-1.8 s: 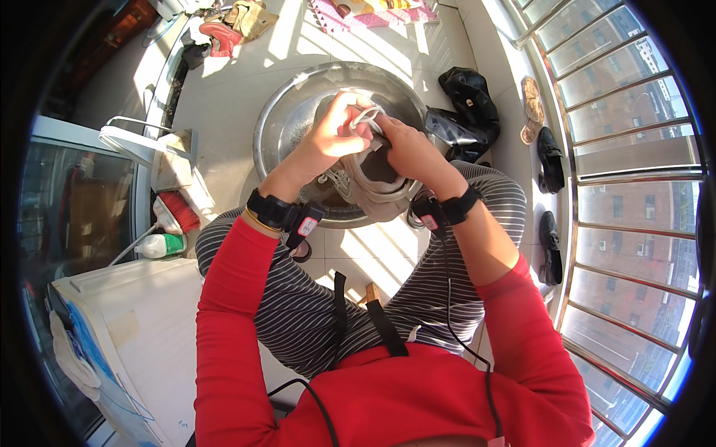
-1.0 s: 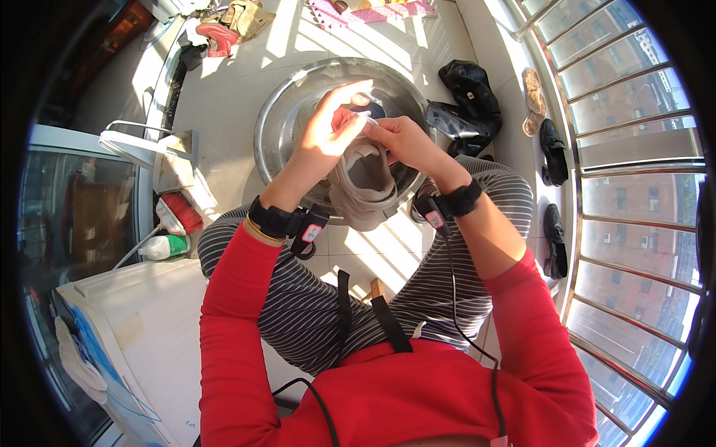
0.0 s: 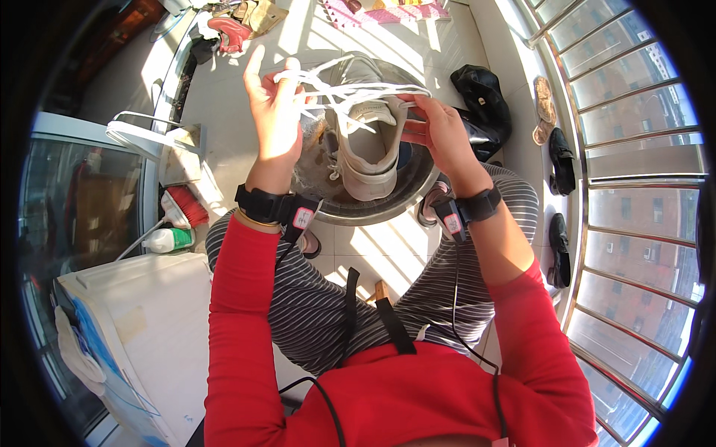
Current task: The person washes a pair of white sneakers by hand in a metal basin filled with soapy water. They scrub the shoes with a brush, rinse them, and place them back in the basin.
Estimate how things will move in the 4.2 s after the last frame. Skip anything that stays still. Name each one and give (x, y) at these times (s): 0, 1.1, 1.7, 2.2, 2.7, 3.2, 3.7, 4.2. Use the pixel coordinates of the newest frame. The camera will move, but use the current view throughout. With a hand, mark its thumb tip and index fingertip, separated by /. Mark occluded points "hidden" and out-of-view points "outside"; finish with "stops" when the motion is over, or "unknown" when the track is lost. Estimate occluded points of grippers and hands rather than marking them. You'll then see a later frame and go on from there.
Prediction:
white sneaker: (367, 132) (367, 118) (366, 112) (370, 94) (379, 94) (379, 113) (388, 140) (374, 102)
left hand: (284, 71)/(261, 58) (346, 128)/(341, 112) (334, 131)/(326, 89) (346, 137)/(354, 97) (341, 130)/(350, 92) (346, 139)/(358, 94) (360, 148)/(372, 110) (351, 131)/(361, 95)
right hand: (419, 94)/(394, 96) (382, 143)/(394, 126) (387, 135)/(389, 122) (404, 127)/(403, 105) (393, 126)/(394, 109) (399, 122)/(400, 116) (384, 121)/(383, 102) (395, 133)/(415, 129)

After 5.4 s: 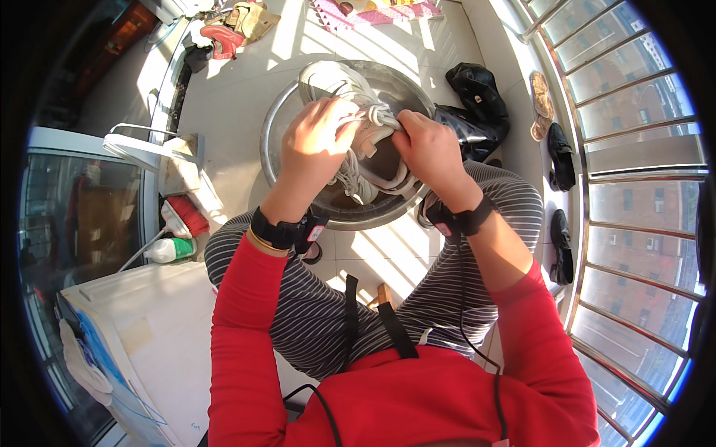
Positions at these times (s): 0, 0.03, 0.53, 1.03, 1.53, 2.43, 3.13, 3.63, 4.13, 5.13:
white sneaker: (364, 117) (364, 118) (356, 114) (369, 133) (371, 165) (388, 144) (390, 178) (387, 182) (372, 190) (398, 138)
grey insole: hidden hidden hidden hidden hidden hidden hidden (387, 171) (361, 121) (300, 158)
left hand: (351, 117)/(349, 108) (348, 116)/(348, 109) (343, 113)/(332, 89) (353, 124)/(352, 109) (334, 105)/(334, 98) (377, 161)/(384, 153) (382, 180)/(389, 173) (365, 168)/(369, 160) (342, 128)/(346, 116) (290, 140)/(288, 141)
right hand: (401, 131)/(406, 126) (401, 131)/(405, 126) (403, 129)/(408, 125) (392, 131)/(404, 133) (391, 134)/(402, 146) (404, 152)/(415, 145) (406, 161)/(421, 154) (402, 156)/(412, 152) (377, 159)/(385, 158) (409, 146)/(420, 141)

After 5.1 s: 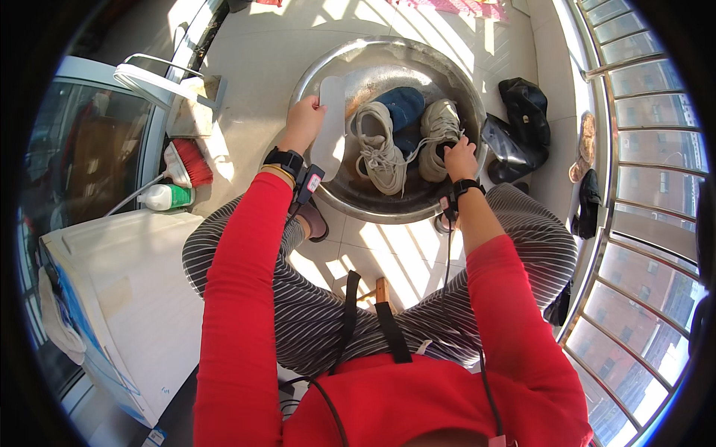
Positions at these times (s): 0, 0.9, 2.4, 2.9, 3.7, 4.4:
white sneaker: (440, 136) (442, 118) hidden hidden hidden hidden
white sneaker: (379, 148) (391, 159) (470, 96) (442, 108) (444, 122) (457, 109)
grey insole: (330, 129) hidden hidden hidden (294, 196) (294, 196)
left hand: (325, 108)/(322, 108) (378, 118)/(384, 102) (437, 102)/(423, 56) (385, 54)/(360, 65) (402, 104)/(412, 40) (380, 75)/(389, 57)
right hand: (448, 147)/(460, 145) (400, 148)/(392, 141) (497, 115)/(447, 102) (492, 111)/(446, 103) (489, 119)/(447, 111) (497, 110)/(457, 98)

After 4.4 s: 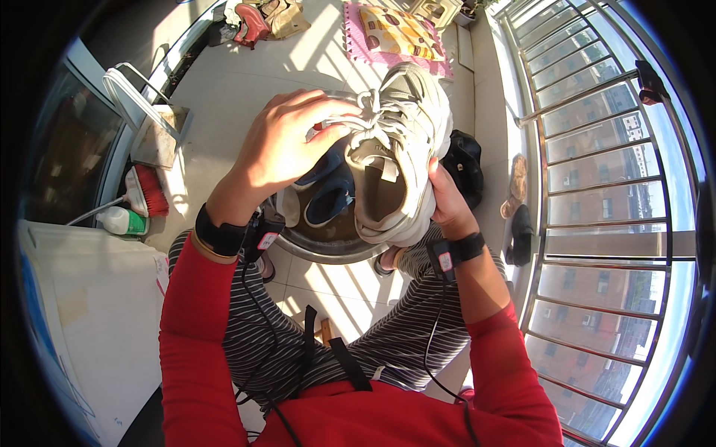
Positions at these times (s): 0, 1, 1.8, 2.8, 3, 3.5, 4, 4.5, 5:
white sneaker: (397, 153) (419, 153) (401, 159) (398, 160) (398, 159) (373, 189) (372, 192) (390, 185) (408, 188)
left hand: (342, 127)/(351, 114) (233, 64)/(239, 54) (351, 129)/(351, 125) (341, 129)/(344, 122) (338, 126)/(343, 114) (368, 136)/(359, 133) (364, 149)/(363, 136) (342, 139)/(332, 123) (323, 131)/(306, 119)
right hand: (430, 157)/(398, 148) (442, 156)/(416, 148) (431, 154)/(402, 155) (412, 153)/(402, 153) (414, 148)/(400, 144) (405, 154)/(406, 151) (376, 160)/(372, 150) (427, 148)/(427, 145) (464, 132)/(464, 160)

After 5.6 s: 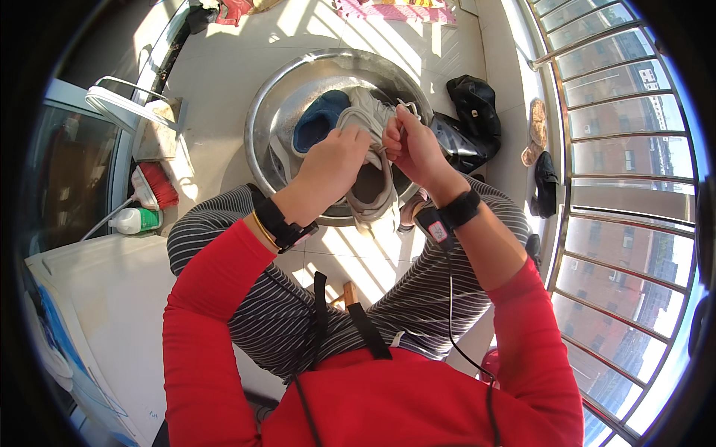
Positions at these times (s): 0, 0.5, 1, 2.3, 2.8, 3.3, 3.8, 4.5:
white sneaker: (368, 170) (333, 153) (341, 154) (349, 113) (344, 120) (341, 153) (387, 122) (380, 131)
grey insole: hidden hidden hidden hidden hidden (337, 134) (300, 132) (307, 155)
left hand: (360, 160)/(359, 147) (330, 150)/(322, 142) (325, 120)/(312, 122) (339, 140)/(334, 126) (344, 134)/(340, 129) (333, 120)/(320, 128) (299, 136)/(285, 134) (359, 141)/(365, 138)
right hand: (398, 107)/(397, 135) (347, 178)/(350, 167) (369, 170)/(368, 169) (344, 132)/(355, 137) (352, 128)/(360, 136) (363, 126)/(375, 132) (417, 105)/(420, 118) (407, 124)/(385, 123)

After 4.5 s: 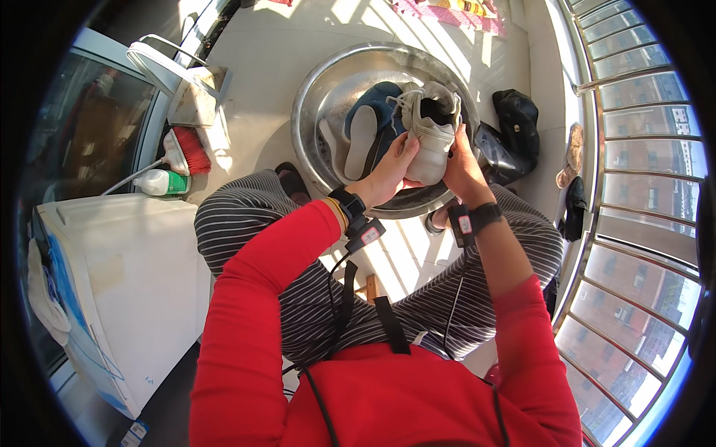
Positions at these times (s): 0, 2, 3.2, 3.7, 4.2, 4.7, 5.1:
wooden scrub brush: hidden hidden hidden hidden hidden (363, 104) (391, 110)
blue slip-on shoe: (375, 101) (343, 106) (351, 112) (348, 114) (348, 114) (348, 114) hidden
blue slip-on shoe: (387, 136) (373, 151) (384, 148) (385, 144) (389, 156) stops
left hand: (412, 137)/(415, 135) (351, 136)/(350, 119) (358, 150)/(366, 126) (325, 123)/(321, 118) (334, 131)/(324, 129) (333, 103)/(330, 98) (378, 105)/(374, 92)
right hand: (460, 129)/(437, 124) (373, 179)/(378, 145) (381, 166)/(388, 143) (362, 142)/(349, 125) (381, 150)/(376, 135) (396, 121)/(381, 95) (407, 121)/(409, 107)

